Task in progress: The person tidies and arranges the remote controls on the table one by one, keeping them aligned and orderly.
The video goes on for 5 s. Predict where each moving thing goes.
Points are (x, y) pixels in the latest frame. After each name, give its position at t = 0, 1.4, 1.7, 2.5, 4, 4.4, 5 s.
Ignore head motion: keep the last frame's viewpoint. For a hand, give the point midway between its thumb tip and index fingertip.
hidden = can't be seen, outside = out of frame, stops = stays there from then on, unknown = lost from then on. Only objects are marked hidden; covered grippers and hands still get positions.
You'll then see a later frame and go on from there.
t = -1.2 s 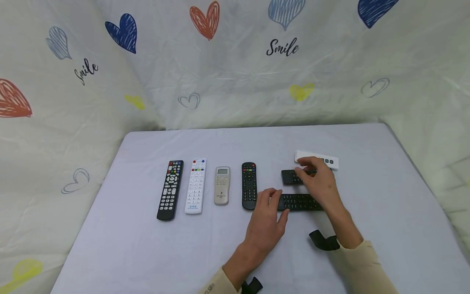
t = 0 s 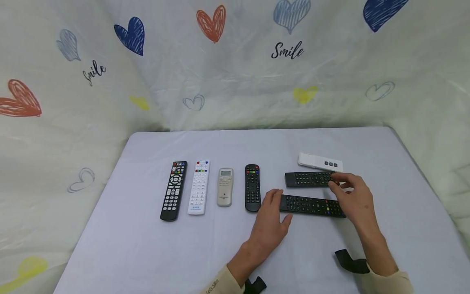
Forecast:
long black remote control: (312, 207) (313, 206) (313, 206) (314, 204) (305, 195) stops
left hand: (294, 203) (294, 202) (295, 203) (298, 206) (301, 208) stops
right hand: (340, 180) (352, 198) (351, 197) (349, 193) (326, 173) (322, 172) (321, 169)

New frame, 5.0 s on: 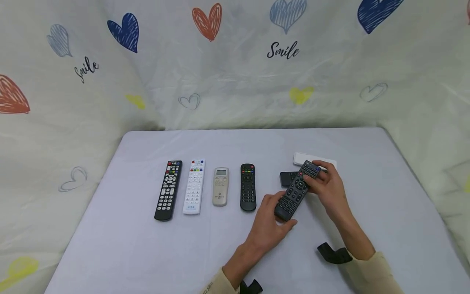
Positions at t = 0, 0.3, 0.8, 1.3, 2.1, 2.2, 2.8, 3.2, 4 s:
long black remote control: (297, 191) (296, 190) (293, 191) (288, 190) (279, 189) (279, 189) (276, 188) stops
left hand: (298, 207) (297, 207) (293, 208) (289, 210) (283, 209) stops
right hand: (316, 169) (315, 168) (310, 168) (304, 167) (291, 163) (290, 163) (285, 162) (283, 162) (281, 164)

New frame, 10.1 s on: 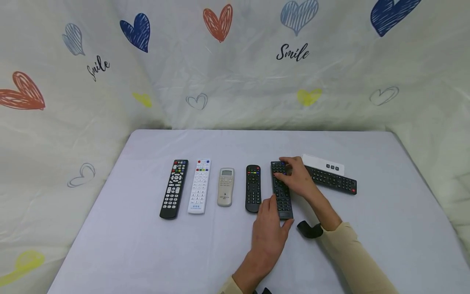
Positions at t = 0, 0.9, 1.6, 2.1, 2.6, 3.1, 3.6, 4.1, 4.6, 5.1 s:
left hand: (290, 209) (292, 207) (290, 207) (290, 207) (295, 204) (301, 200) (306, 197) (311, 194) (315, 192) (316, 190)
right hand: (284, 167) (286, 166) (285, 166) (290, 164) (300, 161) (312, 163) (321, 165) (331, 168) (338, 170) (349, 172)

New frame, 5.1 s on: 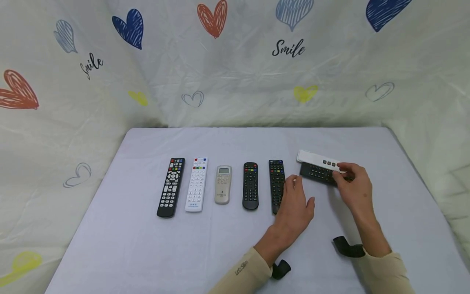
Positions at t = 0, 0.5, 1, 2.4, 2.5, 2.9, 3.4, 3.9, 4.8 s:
shorter black remote control with red button: (326, 176) (326, 176) (328, 177) (333, 182) (334, 181) (335, 178) (336, 178) (336, 179) (334, 184)
left hand: (313, 187) (313, 185) (315, 183) (318, 183) (319, 183) (319, 182) (322, 183) (325, 186) (333, 196)
right hand: (345, 168) (357, 173) (361, 180) (364, 177) (364, 177) (365, 173) (364, 169) (362, 167) (356, 167)

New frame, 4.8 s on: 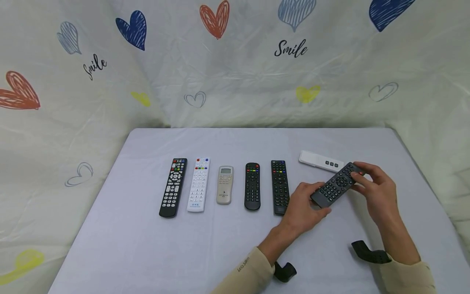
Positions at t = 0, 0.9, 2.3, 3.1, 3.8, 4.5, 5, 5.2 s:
shorter black remote control with red button: (337, 185) (333, 189) (323, 195) (319, 195) (316, 193) stops
left hand: (335, 197) (337, 202) (332, 208) (329, 208) (326, 206) (326, 204) stops
right hand: (359, 167) (351, 170) (329, 173) (323, 173) (318, 173) (317, 172) stops

